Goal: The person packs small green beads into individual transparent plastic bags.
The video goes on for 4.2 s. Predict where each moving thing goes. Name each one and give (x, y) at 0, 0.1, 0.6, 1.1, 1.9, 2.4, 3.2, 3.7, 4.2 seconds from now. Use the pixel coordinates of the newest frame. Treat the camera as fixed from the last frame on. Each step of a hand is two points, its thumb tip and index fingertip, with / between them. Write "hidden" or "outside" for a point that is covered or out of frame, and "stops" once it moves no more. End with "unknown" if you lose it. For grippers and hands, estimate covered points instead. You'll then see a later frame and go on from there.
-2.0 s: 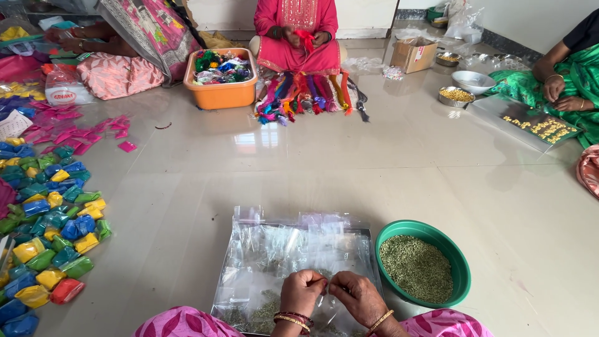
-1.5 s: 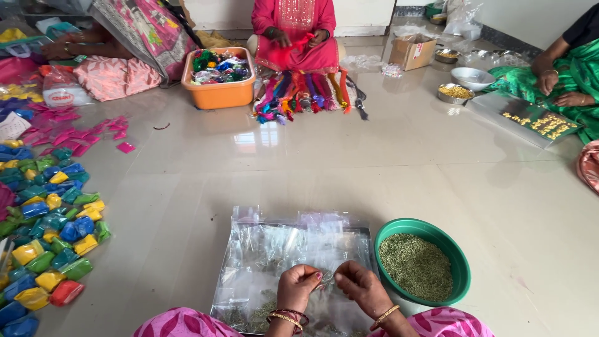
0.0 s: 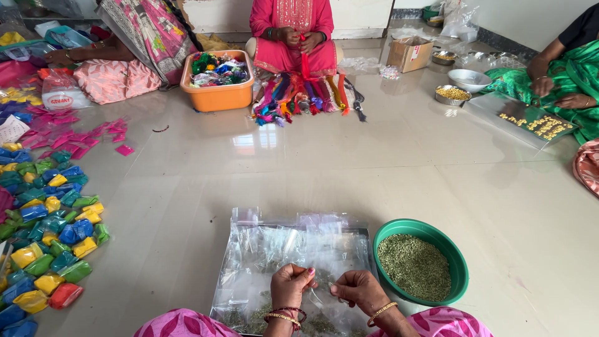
small transparent plastic bag: (321, 293) (323, 291) (330, 291) (330, 283) (328, 294) (327, 293) (322, 297) (320, 286) (315, 282)
left hand: (311, 268)/(308, 273) (312, 267)/(309, 273) (317, 276)/(317, 276) (318, 276)/(316, 280) (326, 287)/(317, 287) (327, 289)/(317, 288) (320, 275)/(317, 278) (310, 268)/(315, 276) (308, 268)/(298, 261)
right hand: (333, 289)/(338, 294) (333, 286)/(338, 294) (340, 281)/(341, 287) (342, 280)/(343, 286) (333, 291)/(336, 280) (334, 293)/(331, 276) (331, 293)/(333, 293) (336, 285)/(326, 274) (331, 301)/(319, 275)

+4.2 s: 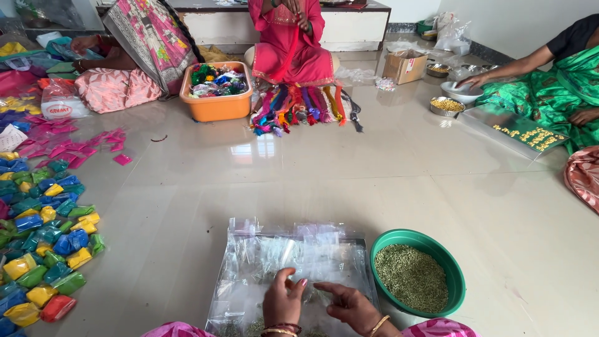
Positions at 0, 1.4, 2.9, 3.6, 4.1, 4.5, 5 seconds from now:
small transparent plastic bag: (311, 294) (316, 300) (323, 302) (307, 291) (293, 290) (294, 293) (289, 299)
left hand: (304, 280)/(293, 272) (315, 293)/(314, 294) (321, 293)/(320, 299) (301, 274)/(299, 276) (287, 278)/(283, 283) (291, 284)/(284, 286) (288, 292)/(280, 296)
right hand: (327, 313)/(315, 286) (403, 272)/(401, 271) (328, 301)/(328, 298) (353, 291)/(351, 286) (364, 290)/(363, 281) (353, 319)/(355, 303) outside/(339, 305)

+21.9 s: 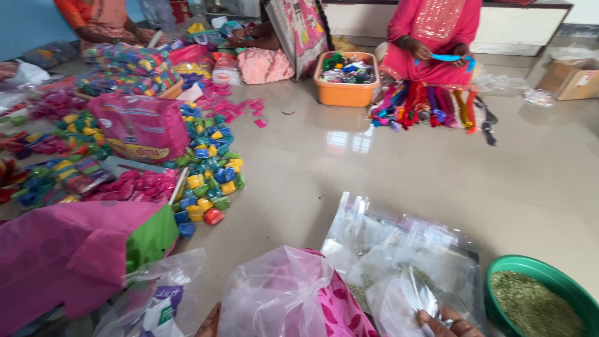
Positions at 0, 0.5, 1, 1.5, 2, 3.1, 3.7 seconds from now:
stack of empty transparent bags: hidden hidden (437, 277) (417, 296) (426, 302) (428, 308) (428, 308)

